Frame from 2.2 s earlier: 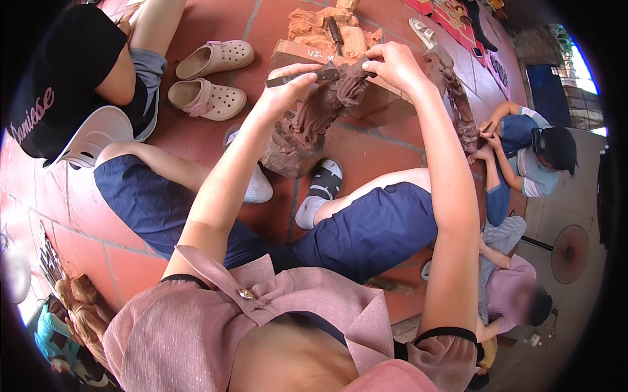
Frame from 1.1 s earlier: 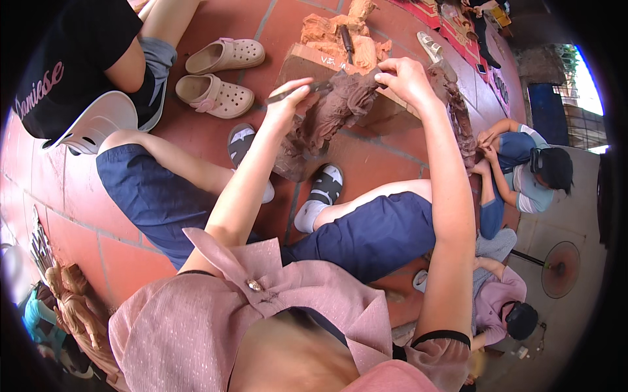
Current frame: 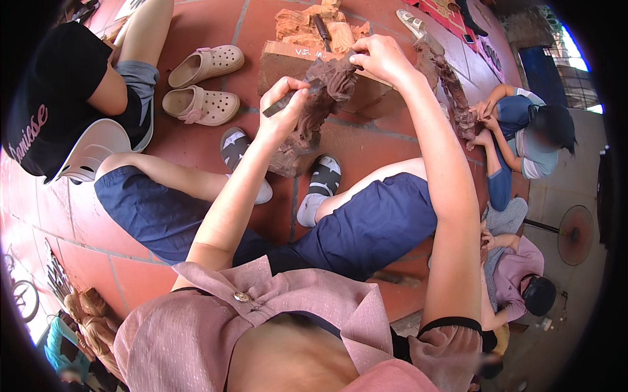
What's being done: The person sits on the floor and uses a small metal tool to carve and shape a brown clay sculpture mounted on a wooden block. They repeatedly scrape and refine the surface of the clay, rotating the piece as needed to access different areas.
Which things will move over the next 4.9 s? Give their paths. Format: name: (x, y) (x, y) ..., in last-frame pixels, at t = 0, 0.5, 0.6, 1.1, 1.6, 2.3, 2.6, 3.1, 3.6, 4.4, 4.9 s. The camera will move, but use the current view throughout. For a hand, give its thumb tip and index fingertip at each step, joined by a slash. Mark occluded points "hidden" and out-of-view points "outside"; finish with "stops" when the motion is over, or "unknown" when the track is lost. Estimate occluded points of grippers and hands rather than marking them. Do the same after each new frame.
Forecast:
small flat metal carving tool: (287, 100) (288, 93) (284, 96) (277, 113) (311, 173) (364, 114) (354, 114) (343, 110) hidden hidden (360, 134)
left hand: (305, 91)/(305, 90) (304, 88)/(306, 87) (303, 88)/(305, 88) (292, 107)/(287, 97) (327, 175)/(322, 165) (321, 151)/(315, 117) (318, 112)/(308, 92) (346, 167)/(358, 128) (344, 166)/(365, 129) (343, 168)/(365, 128) (353, 179)/(380, 142)
right hand: (355, 59)/(356, 50) (352, 58)/(353, 50) (352, 58)/(352, 50) (350, 66)/(352, 49) (319, 169)/(324, 145) (357, 101)/(358, 92) (349, 101)/(357, 87) (335, 107)/(343, 89) (337, 107)/(343, 92) (338, 107)/(343, 91) (353, 115)/(359, 104)

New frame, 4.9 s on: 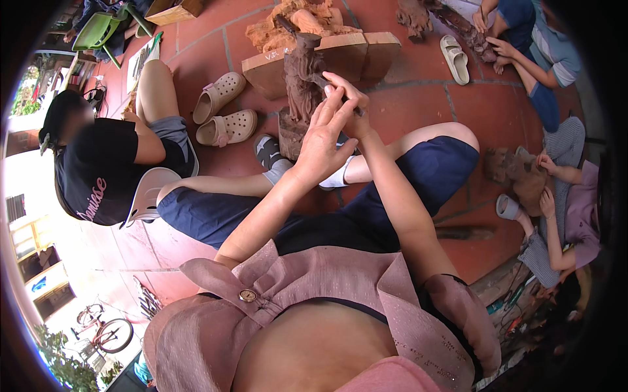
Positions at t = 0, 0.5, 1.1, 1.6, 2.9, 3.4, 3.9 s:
left hand: (350, 142)/(355, 99) (337, 138)/(336, 95) (332, 130)/(336, 92) (336, 136)/(342, 100) (342, 134)/(344, 93) (337, 137)/(335, 96) (337, 130)/(333, 90)
right hand: (328, 87)/(328, 76) (318, 84)/(312, 76) (315, 77)/(310, 69) (319, 85)/(314, 77) (320, 81)/(314, 74) (318, 84)/(310, 77) (317, 78)/(308, 69)

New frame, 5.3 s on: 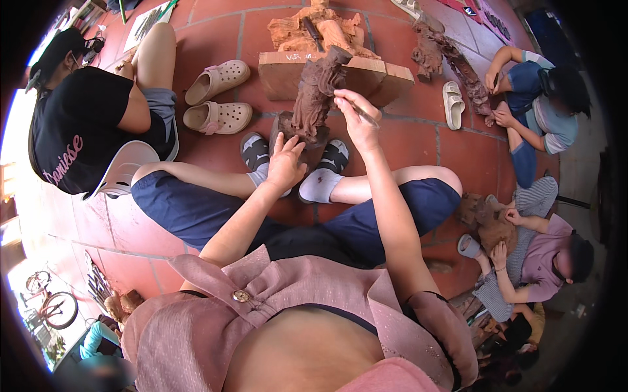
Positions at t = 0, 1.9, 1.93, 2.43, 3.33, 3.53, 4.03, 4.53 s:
small flat metal carving tool: (359, 111) (355, 108) (355, 110) (358, 123) (370, 91) (368, 93) (366, 92) (376, 104)
left hand: (302, 166)/(303, 143) (299, 144)/(282, 118) stops
right hand: (341, 97)/(339, 91) (341, 94)/(338, 88) (341, 95)/(338, 90) (343, 117)/(340, 109) (348, 91)/(349, 90) (354, 91)/(355, 91) (349, 88)/(349, 87) (360, 97)/(361, 95)

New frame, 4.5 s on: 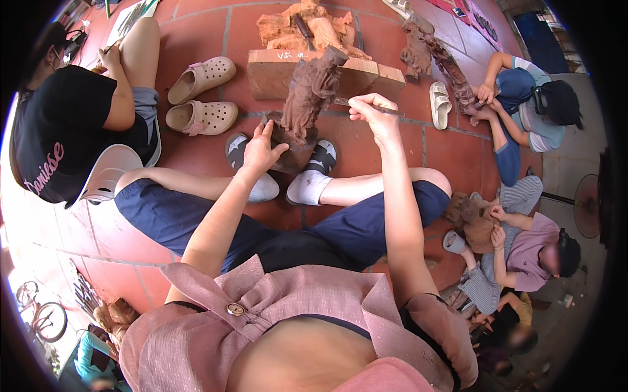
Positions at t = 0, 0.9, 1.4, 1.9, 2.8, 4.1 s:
small flat metal carving tool: (369, 107) (348, 105) (349, 101) (349, 104) (362, 111) (357, 105)
right hand: (353, 99)/(353, 98) (334, 91)/(331, 86) (332, 89)/(330, 84) (334, 89)/(331, 84) (342, 93)/(338, 88) (339, 92)/(335, 88)

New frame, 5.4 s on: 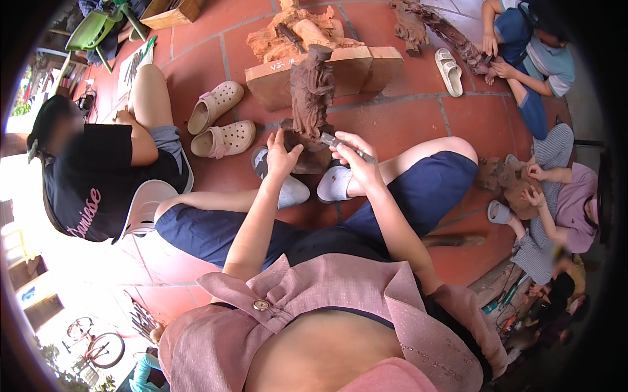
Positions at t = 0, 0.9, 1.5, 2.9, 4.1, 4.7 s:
small flat metal carving tool: (347, 148) (351, 95) (353, 95) hidden hidden hidden
left hand: (300, 146)/(280, 126) (320, 169)/(320, 148) (330, 157)/(328, 132) (348, 115)/(341, 106) (340, 109)/(340, 98) (340, 109)/(339, 97)
right hand: (340, 145)/(337, 135) (348, 90)/(346, 85) (350, 89)/(347, 83) (338, 99)/(332, 89) stops

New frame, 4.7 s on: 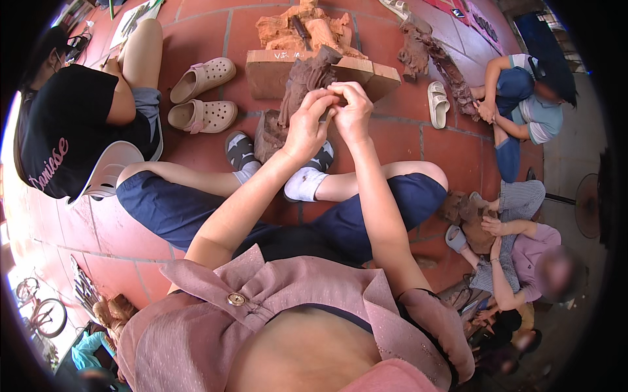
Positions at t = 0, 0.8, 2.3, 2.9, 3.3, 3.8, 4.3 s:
small flat metal carving tool: hidden hidden hidden hidden (366, 72) (350, 97) (349, 96)
left hand: (332, 113)/(335, 101) (339, 137)/(338, 117) (336, 134)/(339, 112) (362, 99)/(359, 97) (360, 73)/(367, 61) (356, 137)/(349, 96) (352, 137)/(343, 94)
right hand: (332, 100)/(332, 90) (331, 114)/(328, 102) (331, 110)/(329, 100) (344, 98)/(350, 89) (349, 70)/(346, 64) (348, 95)/(350, 96) (348, 93)/(350, 96)

